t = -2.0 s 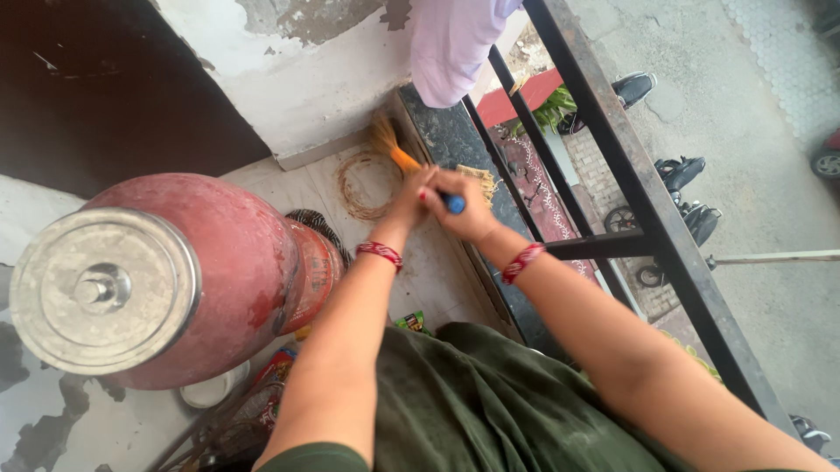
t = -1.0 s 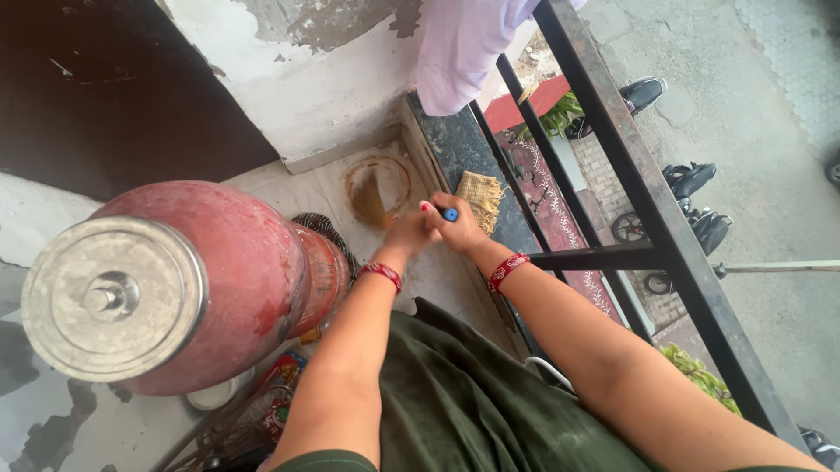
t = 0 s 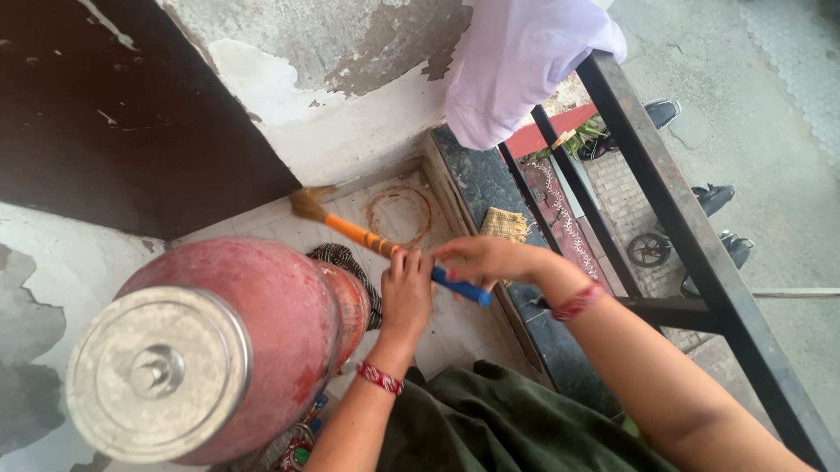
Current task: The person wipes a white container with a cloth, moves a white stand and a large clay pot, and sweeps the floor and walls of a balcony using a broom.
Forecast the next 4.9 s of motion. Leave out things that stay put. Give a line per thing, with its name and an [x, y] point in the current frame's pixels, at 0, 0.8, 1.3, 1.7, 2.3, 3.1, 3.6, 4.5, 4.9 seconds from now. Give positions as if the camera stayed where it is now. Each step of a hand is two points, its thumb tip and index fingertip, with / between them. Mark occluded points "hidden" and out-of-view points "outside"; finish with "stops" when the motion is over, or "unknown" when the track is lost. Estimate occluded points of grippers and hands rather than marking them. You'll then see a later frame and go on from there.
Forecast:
orange broom with blue grip: [374, 243] [363, 251] [451, 288] [472, 278] [505, 310] [514, 339] [422, 303] [392, 275] [398, 330]
left hand: [435, 282]/[432, 265] [397, 292]/[396, 270] [427, 302]/[438, 284] [450, 330]/[453, 313] [419, 356]/[419, 345] [434, 363]/[436, 356] [452, 328]/[450, 332] [412, 306]/[412, 313] [399, 396]/[398, 384]
right hand: [457, 275]/[437, 262] [436, 284]/[416, 274] [557, 371]/[549, 345] [532, 345]/[528, 327] [565, 375]/[559, 356] [586, 371]/[580, 356] [505, 434]/[494, 389] [523, 324]/[519, 292] [529, 331]/[524, 300]

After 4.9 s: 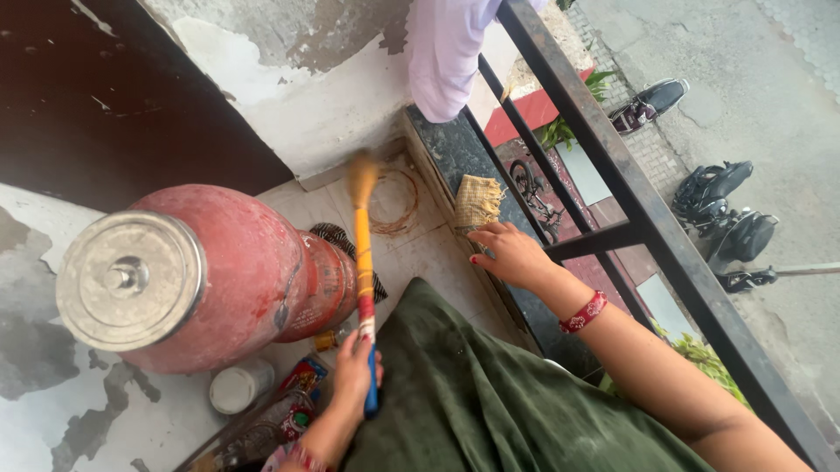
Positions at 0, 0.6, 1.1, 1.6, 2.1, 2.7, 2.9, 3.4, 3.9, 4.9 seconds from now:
orange broom with blue grip: [365, 275] [398, 246] [414, 268] [381, 302] [372, 252] [370, 247] [387, 296] [374, 233] [379, 235] [352, 267]
left hand: [367, 333]/[368, 325] [385, 289]/[389, 289] [398, 319]/[401, 310] [367, 390]/[357, 360] [367, 305]/[366, 294] [351, 303]/[354, 286] [361, 363]/[359, 335] [375, 283]/[373, 276] [371, 293]/[370, 283] [359, 321]/[358, 315]
right hand: [474, 258]/[470, 233] [495, 272]/[490, 245] [518, 292]/[514, 263] [509, 290]/[505, 264] [519, 287]/[517, 261] [477, 265]/[476, 242] [481, 263]/[480, 241] [485, 262]/[483, 239] [478, 262]/[476, 237] [482, 279]/[480, 253]

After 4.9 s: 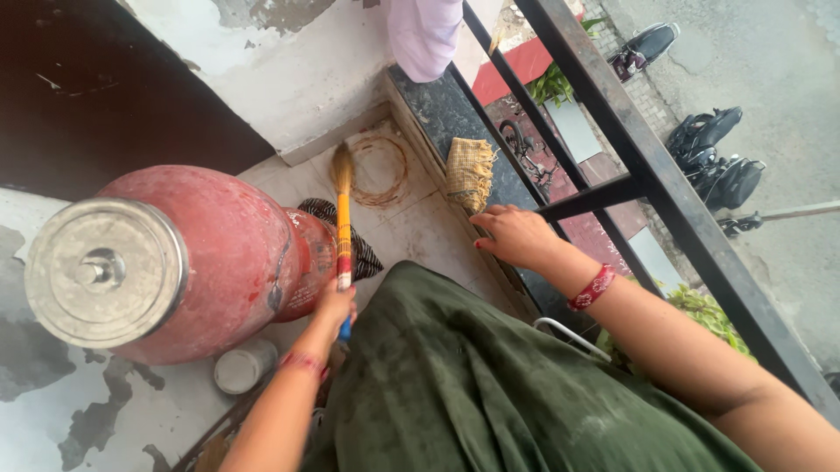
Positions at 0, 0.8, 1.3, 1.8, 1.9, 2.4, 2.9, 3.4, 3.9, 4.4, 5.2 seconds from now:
orange broom with blue grip: [344, 239] [335, 226] [351, 241] [361, 215] [368, 231] [360, 194] [349, 225] [379, 232] [356, 292] [396, 248] [299, 327]
left hand: [356, 293]/[355, 288] [364, 254]/[362, 257] [355, 296]/[353, 287] [362, 265]/[361, 254] [356, 288]/[357, 271] [370, 246]/[366, 241] [347, 296]/[342, 275] [367, 281]/[362, 272] [300, 349]/[301, 325] [390, 296]/[384, 293] outside/[214, 443]
right hand: [480, 242]/[476, 216] [495, 250]/[492, 223] [508, 263]/[505, 237] [497, 259]/[495, 234] [498, 262]/[495, 237] [499, 254]/[496, 230] [506, 253]/[503, 228] [492, 263]/[487, 236] [515, 285]/[509, 256] [556, 319]/[546, 288] [540, 318]/[530, 287]

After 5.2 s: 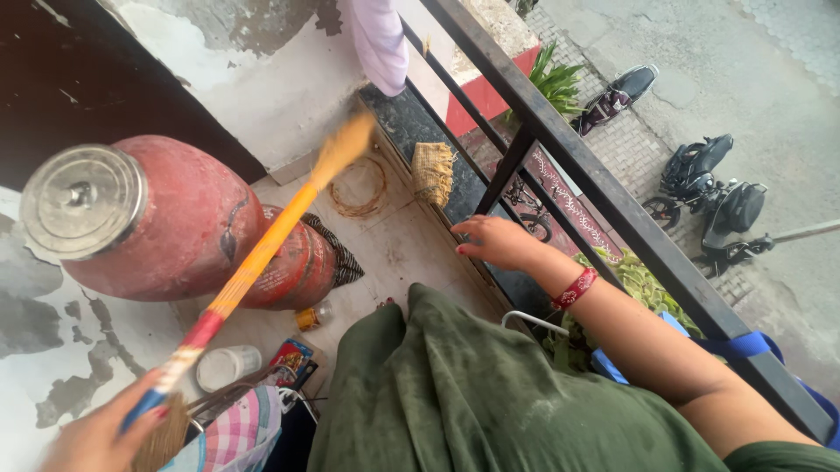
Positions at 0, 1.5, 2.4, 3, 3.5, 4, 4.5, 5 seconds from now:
orange broom with blue grip: [249, 271] [459, 191] [512, 276] [511, 268] [478, 215] [403, 187] [496, 266] [434, 174]
frayed tan burlap cloth: [433, 173] [433, 173] [426, 228] [411, 280] stops
left hand: [164, 406]/[163, 365] [361, 218]/[371, 216] [394, 241]/[400, 238] [384, 233]/[390, 229] [359, 228]/[367, 225] [331, 219]/[339, 216] [322, 202]/[332, 201] [344, 182]/[355, 184]
right hand: [458, 252]/[453, 230] [475, 249]/[477, 226] [572, 342]/[572, 315] [566, 346]/[568, 320] [514, 279]/[514, 263] [445, 235]/[444, 210] [528, 270]/[535, 272] [511, 196]/[468, 177]

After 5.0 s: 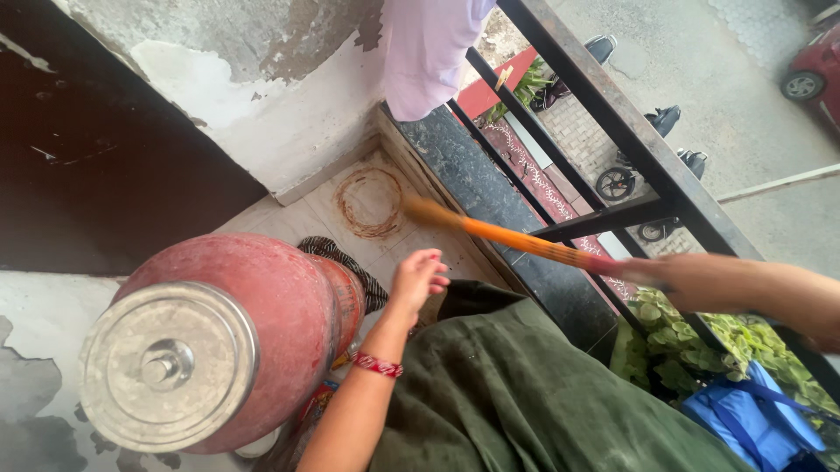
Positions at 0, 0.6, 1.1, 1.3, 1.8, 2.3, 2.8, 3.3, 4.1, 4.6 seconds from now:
orange broom with blue grip: [551, 250] [411, 200] [521, 221] [538, 236] [516, 298] [510, 297] [535, 304] [569, 273] [593, 228] [614, 226]
frayed tan burlap cloth: [451, 309] [451, 309] [451, 309] [451, 309] [451, 309] [477, 329] [462, 286] [503, 261] [600, 140] [546, 186]
left hand: [437, 255]/[441, 251] [431, 205]/[432, 217] [404, 281]/[407, 276] [424, 278]/[419, 270] [432, 297]/[427, 296] [462, 335]/[460, 332] [458, 280]/[456, 283] [482, 223]/[497, 227] [556, 207]/[541, 172] [470, 139]/[466, 143]
right hand: [663, 290]/[599, 260] [452, 271]/[440, 248] [511, 158]/[520, 173] [474, 146]/[487, 152] [474, 253]/[482, 258] [483, 272]/[488, 276] [496, 271]/[495, 274] [528, 230]/[519, 206] [597, 115]/[594, 110] [613, 111]/[608, 95]

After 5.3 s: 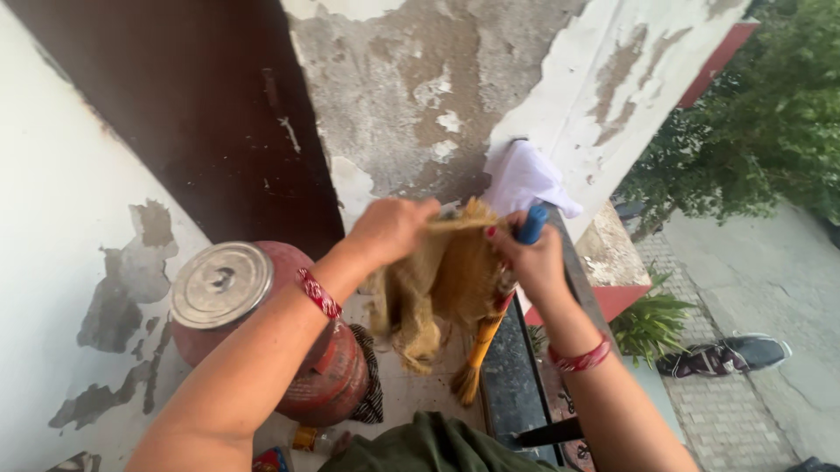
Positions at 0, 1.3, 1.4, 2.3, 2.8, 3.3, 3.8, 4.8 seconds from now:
orange broom with blue grip: [488, 325] [352, 234] [353, 239] [360, 229] [311, 253] [346, 230] [321, 224] [329, 223]
frayed tan burlap cloth: [440, 278] [255, 204] [263, 202] [220, 243] [220, 243] [220, 243] [222, 236] [217, 231]
left hand: [426, 232]/[431, 216] [198, 204]/[203, 196] [206, 207]/[210, 199] [177, 285]/[177, 275] [186, 283]/[188, 274] [193, 282]/[196, 272] [193, 274]/[197, 265] [168, 262]/[172, 254]
right hand: [489, 234]/[495, 241] [346, 189]/[352, 188] [350, 191]/[356, 190] [395, 193]/[405, 198] [349, 225]/[351, 227] [383, 208]/[385, 208] [351, 216]/[354, 215] [387, 203]/[391, 208]

